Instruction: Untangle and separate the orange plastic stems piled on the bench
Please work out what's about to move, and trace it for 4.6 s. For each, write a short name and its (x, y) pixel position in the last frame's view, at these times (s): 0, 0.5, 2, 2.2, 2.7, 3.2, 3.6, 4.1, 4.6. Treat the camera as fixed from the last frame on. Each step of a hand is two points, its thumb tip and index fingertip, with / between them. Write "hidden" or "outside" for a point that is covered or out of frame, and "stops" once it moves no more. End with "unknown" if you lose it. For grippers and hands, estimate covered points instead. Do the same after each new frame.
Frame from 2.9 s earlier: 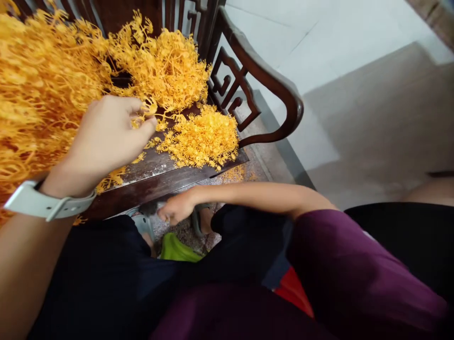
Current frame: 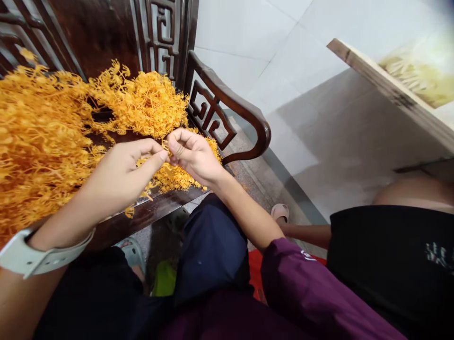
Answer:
orange plastic branching stem: (163, 156) (163, 165) (163, 163) (165, 161) (158, 161) (147, 157) (139, 176) (132, 179) (142, 170)
left hand: (168, 158)/(164, 168) (166, 167)/(158, 178) (177, 171)/(170, 170) (171, 168)/(165, 174) (161, 169)/(149, 178) (140, 162)/(146, 163) unknown
right hand: (164, 143)/(172, 148) (190, 134)/(194, 137) (172, 163)/(176, 165) (171, 180)/(173, 166) (164, 162)/(176, 162) (155, 153)/(165, 154) (140, 174)/(150, 175) (139, 180)/(146, 180) (150, 169)/(153, 174)

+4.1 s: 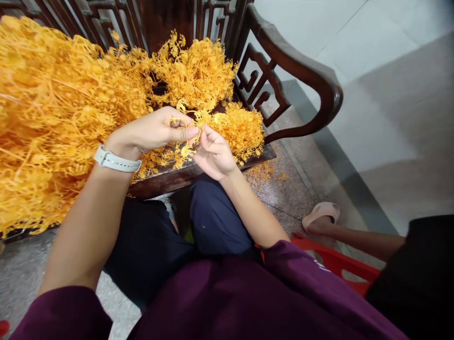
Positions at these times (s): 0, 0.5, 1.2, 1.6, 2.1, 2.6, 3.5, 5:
orange plastic branching stem: (190, 130) (198, 124) (193, 117) (183, 114) (188, 123) (189, 119) (157, 111) (192, 118)
left hand: (208, 138)/(187, 146) (213, 125)/(190, 136) (208, 104)/(192, 125) (196, 95)/(186, 118) (202, 102)/(188, 123) (203, 111)/(186, 128) (186, 96)/(171, 116) (205, 106)/(195, 116)
right hand: (194, 133)/(198, 135) (202, 126)/(205, 130) (207, 121)/(206, 118) (216, 124)/(223, 118) (199, 120)/(199, 130) (201, 123)/(203, 127) (211, 128)/(212, 132) (198, 124)/(200, 132)

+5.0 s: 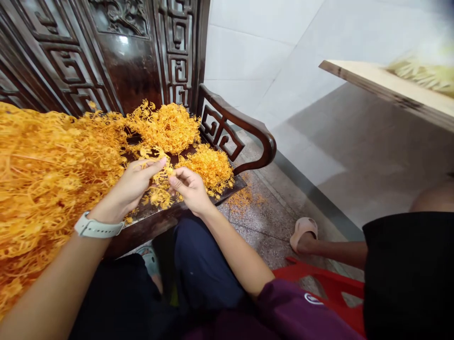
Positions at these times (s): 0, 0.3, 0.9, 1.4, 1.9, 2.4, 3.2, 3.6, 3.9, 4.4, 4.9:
orange plastic branching stem: (162, 172) (161, 181) (163, 188) (150, 169) (162, 174) (158, 177) (80, 147) (142, 169) (166, 185) (170, 175) (170, 177)
left hand: (173, 162)/(165, 169) (172, 166)/(165, 173) (164, 168)/(153, 174) (167, 166)/(159, 170) (177, 183)/(172, 171) (165, 174)/(158, 183) (104, 144)/(96, 150) (151, 153)/(150, 165) (176, 171)/(171, 179) (170, 175)/(168, 178) (174, 167)/(171, 178)
right hand: (167, 178)/(172, 181) (167, 187)/(170, 189) (170, 197)/(172, 201) (180, 185)/(183, 183) (177, 170)/(180, 175) (182, 172)/(185, 176) (196, 188)/(198, 190) (179, 184)/(184, 185) (181, 179)/(176, 179) (187, 179)/(187, 186) (181, 184)/(181, 187)

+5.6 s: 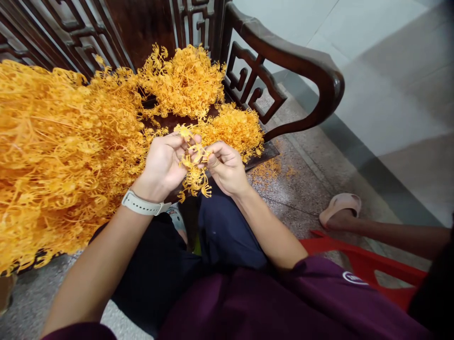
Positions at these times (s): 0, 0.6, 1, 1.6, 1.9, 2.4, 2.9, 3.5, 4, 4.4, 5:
orange plastic branching stem: (193, 161) (154, 119) (157, 126) (170, 134) (179, 139) (184, 136) (189, 141) (195, 144) (191, 141) (195, 139) (173, 133)
left hand: (190, 144)/(185, 137) (150, 104)/(141, 105) (159, 104)/(158, 117) (177, 120)/(176, 133) (185, 136)/(182, 147) (194, 127)/(190, 139) (208, 144)/(195, 156) (206, 140)/(205, 148) (202, 141)/(201, 145) (205, 144)/(202, 147) (185, 127)/(183, 128)
right hand: (206, 155)/(203, 158) (204, 151)/(203, 155) (209, 142)/(209, 142) (214, 138)/(211, 132) (193, 143)/(194, 138) (197, 146)/(202, 141) (208, 142)/(216, 140) (206, 144)/(214, 140) (198, 144)/(201, 143) (215, 137)/(219, 142) (207, 145)/(210, 138)

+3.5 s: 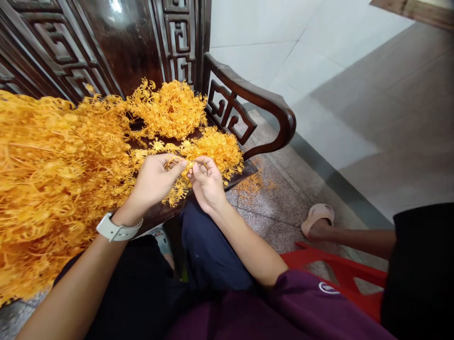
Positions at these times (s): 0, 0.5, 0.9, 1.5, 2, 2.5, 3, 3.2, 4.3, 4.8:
orange plastic branching stem: (180, 166) (176, 163) (179, 162) (159, 157) (163, 169) (170, 167) (171, 168) (174, 168) (187, 176) (185, 179)
left hand: (190, 163)/(189, 170) (186, 164)/(186, 167) (189, 166)/(187, 169) (170, 152)/(169, 153) (173, 184)/(174, 188) (180, 155)/(163, 174) (187, 158)/(181, 168) (192, 161)/(183, 162) (191, 153)/(185, 166) (189, 161)/(178, 168)
right hand: (190, 166)/(198, 162) (183, 166)/(186, 165) (199, 159)/(202, 164) (191, 166)/(195, 160) (187, 166)/(190, 160) (183, 173)/(187, 172) (192, 165)/(188, 164) (182, 174)/(192, 164) (187, 175)/(191, 169) (186, 184)/(191, 181)

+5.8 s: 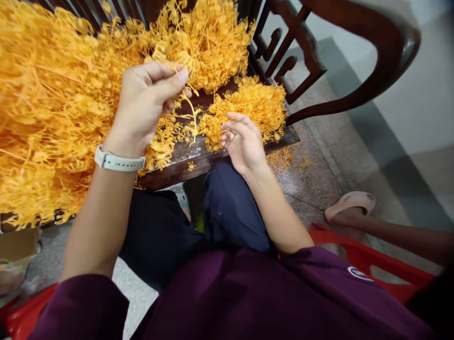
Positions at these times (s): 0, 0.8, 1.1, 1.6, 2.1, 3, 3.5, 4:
orange plastic branching stem: (183, 91) (118, 83) (111, 87) (183, 115) (191, 115) (202, 112) (202, 121) (206, 132)
left hand: (194, 77)/(181, 89) (133, 58)/(117, 87) (118, 53)/(112, 87) (197, 94)/(186, 108) (213, 112)/(193, 122) (210, 124)/(198, 131) (220, 112)/(198, 130) (232, 115)/(207, 134)
right hand: (225, 124)/(228, 118) (196, 171)/(193, 173) (208, 146)/(216, 144) (217, 115)/(219, 107) (217, 109)/(218, 111) (220, 111)/(230, 118) (209, 122)/(217, 114) (206, 127)/(216, 129)

